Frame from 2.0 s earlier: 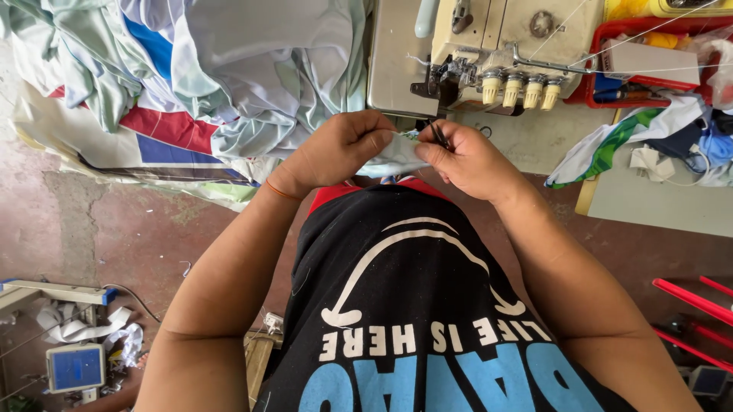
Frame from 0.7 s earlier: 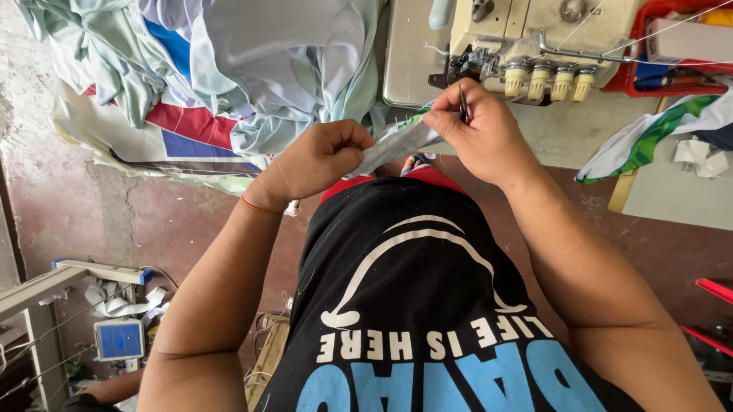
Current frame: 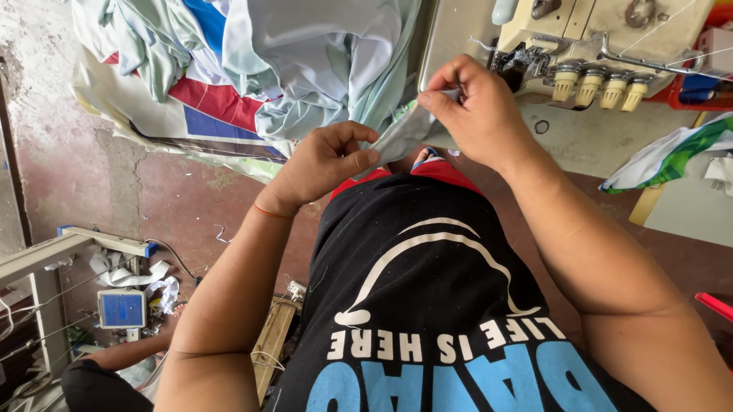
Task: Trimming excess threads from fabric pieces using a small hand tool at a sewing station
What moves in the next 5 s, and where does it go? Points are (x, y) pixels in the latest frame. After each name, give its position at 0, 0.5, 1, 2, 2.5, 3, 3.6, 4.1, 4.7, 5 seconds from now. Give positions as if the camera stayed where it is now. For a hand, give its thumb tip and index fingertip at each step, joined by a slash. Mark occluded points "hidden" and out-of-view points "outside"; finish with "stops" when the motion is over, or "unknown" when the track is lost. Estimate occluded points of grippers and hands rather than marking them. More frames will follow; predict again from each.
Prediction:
pale blue fabric piece with green trim: (400, 134) (414, 120) (433, 114) stops
left hand: (377, 155)/(378, 143) (399, 143)/(404, 132) (427, 140)/(431, 126) (440, 148)/(439, 134) (434, 146)/(435, 139) (437, 146)/(436, 139) (432, 142)/(433, 135) (437, 149)/(438, 143) (432, 138)/(434, 133) (432, 143)/(434, 138)
right hand: (423, 96)/(433, 96) (433, 136)/(433, 127) (442, 144)/(452, 126) (439, 151)/(453, 133) (441, 155)/(457, 136) (439, 155)/(453, 136) (439, 155)/(451, 137) (443, 144)/(450, 128) (437, 152)/(450, 136) (440, 149)/(452, 135)

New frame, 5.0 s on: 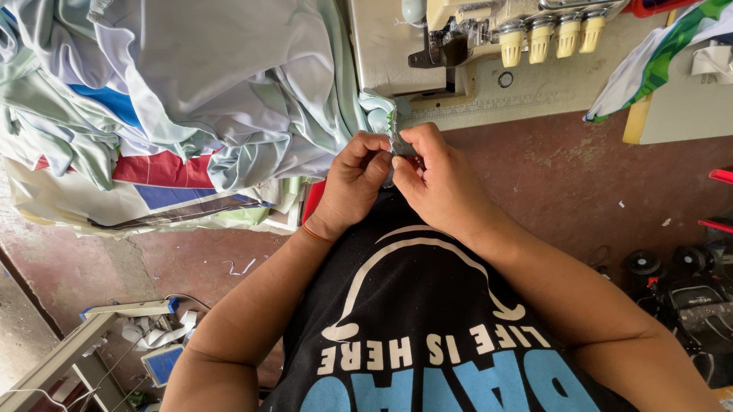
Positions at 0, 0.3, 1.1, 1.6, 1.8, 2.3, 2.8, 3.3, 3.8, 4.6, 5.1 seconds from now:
pale blue fabric piece with green trim: (384, 121) (383, 119) (379, 121) (380, 122) (378, 121) (371, 145) (362, 152) (335, 152) (383, 148) (375, 159) (375, 164)
small black thread snips: hidden hidden hidden hidden hidden hidden (434, 119) (450, 103) (446, 119) (419, 169) (424, 152)
left hand: (390, 153)/(390, 148) (391, 153)/(390, 147) (384, 150)/(383, 148) (388, 153)/(389, 151) (384, 156)/(386, 153) (371, 150)/(375, 147) (347, 158)/(335, 143) (312, 83)/(309, 95) (349, 134)/(340, 135) (379, 178)/(369, 183) (373, 185)/(361, 190)
right hand: (399, 160)/(407, 141) (401, 148)/(405, 130) (394, 163)/(401, 143) (396, 160)/(403, 139) (390, 158)/(397, 138) (398, 134)/(369, 100) (401, 122)/(408, 118) (420, 113)/(437, 108) (424, 122)/(437, 112) (389, 175)/(388, 164) (424, 157)/(412, 134)

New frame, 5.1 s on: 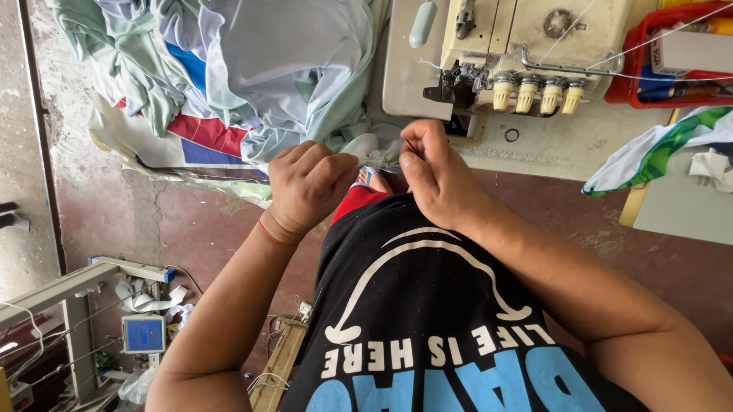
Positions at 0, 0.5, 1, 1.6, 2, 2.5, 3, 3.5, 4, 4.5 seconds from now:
pale blue fabric piece with green trim: (366, 147) (372, 150) (371, 160) (368, 159) (371, 159) (374, 162) (373, 171) (368, 167) (358, 185) (352, 178)
small black thread snips: (410, 152) (393, 176) (394, 175) (396, 182) (397, 183) (401, 188) (402, 188) (400, 183) (406, 164) (389, 162)
left hand: (360, 162)/(351, 166) (364, 165)/(355, 175) (365, 175)/(357, 185) (364, 177)/(354, 185) (365, 178)/(357, 185) (369, 181)/(360, 190) (373, 189)/(366, 196) (359, 183)/(357, 176) (361, 179)/(366, 178) (355, 158)/(361, 159)
right hand: (407, 154)/(405, 137) (391, 179)/(389, 162) (398, 168)/(390, 159) (385, 187)/(384, 166) (386, 187)/(385, 167) (390, 192)/(389, 172) (392, 192)/(391, 172) (383, 186)/(382, 179) (389, 168)/(388, 169) (378, 171)/(382, 144)

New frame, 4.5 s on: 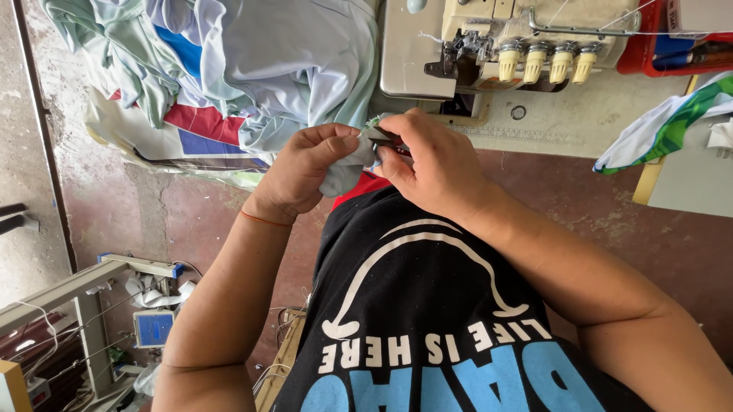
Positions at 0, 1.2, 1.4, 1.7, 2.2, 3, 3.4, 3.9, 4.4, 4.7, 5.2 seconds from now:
pale blue fabric piece with green trim: (353, 160) (348, 155) (345, 155) (347, 154) (345, 156) (326, 147) (342, 137) (341, 142) (339, 148) (354, 140) (350, 146)
small black thread snips: (391, 141) (387, 125) (382, 125) (386, 139) (384, 140) (374, 115) (405, 89) (448, 52) (388, 106) (434, 86) (395, 129)
left hand: (356, 139)/(362, 140) (357, 132)/(363, 131) (353, 129)/(360, 128) (350, 125)/(358, 125) (355, 131)/(365, 133) (312, 142)/(315, 138) (317, 133)/(319, 128) (301, 152)/(301, 148) (326, 150)/(322, 137) stops
right hand: (380, 150)/(383, 122) (375, 133)/(377, 101) (375, 133)/(375, 104) (373, 146)/(368, 122) (368, 147)/(369, 126) (335, 137)/(341, 132) (340, 112)/(326, 74) (436, 22)/(421, 59) (355, 120)/(355, 123) (412, 83)/(419, 97) (371, 135)/(372, 144)

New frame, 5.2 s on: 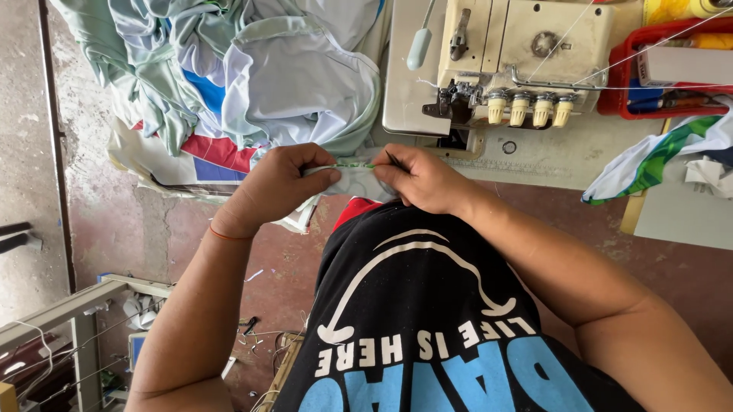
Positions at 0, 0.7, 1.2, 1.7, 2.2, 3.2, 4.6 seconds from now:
pale blue fabric piece with green trim: (357, 179) (365, 163) (360, 159) (367, 165) (375, 167) (385, 160) (364, 153)
small black thread snips: (397, 164) (405, 155) (494, 97) (409, 148) (409, 163) (416, 167) (414, 158)
left hand: (332, 181)/(331, 175) (359, 158)/(357, 155) (340, 147)/(339, 146) (362, 161)/(360, 157) (370, 169)/(367, 165) (375, 168)/(365, 161) (346, 143)/(328, 152)
right hand: (376, 169)/(377, 176) (386, 148)/(385, 146) (470, 90)/(466, 100) (378, 144)/(380, 142) (388, 153)/(389, 155) (398, 167)/(402, 157) (392, 150)/(390, 144)

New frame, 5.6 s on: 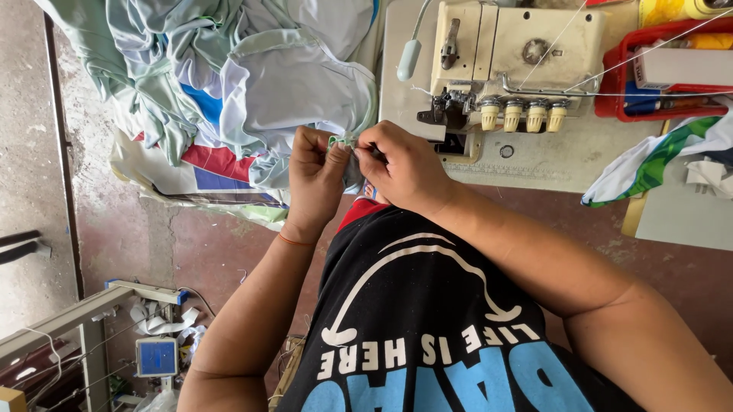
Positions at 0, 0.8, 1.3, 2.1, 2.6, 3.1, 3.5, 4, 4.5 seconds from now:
pale blue fabric piece with green trim: (349, 160) (355, 162) (339, 154) (345, 176) (360, 184) (379, 191) (392, 197) (388, 195) (375, 188)
small black thread snips: (377, 153) (406, 154) (413, 167) (383, 155) (405, 166) (428, 178) (446, 187) (438, 188) (407, 186)
left hand: (338, 139)/(322, 150) (334, 140)/(316, 148) (305, 133)/(283, 142) (337, 163)/(319, 159) (344, 173)/(327, 162) (372, 175)/(372, 161) (387, 198)/(388, 182) (387, 194)/(386, 180) (392, 177)/(388, 170)
right hand: (358, 147)/(363, 145) (378, 142)/(379, 148) (400, 168)/(401, 159) (350, 171)/(358, 147) (399, 180)/(396, 186) (428, 174)/(429, 179) (430, 184)/(430, 179) (421, 183)/(424, 176) (406, 174)/(404, 176)

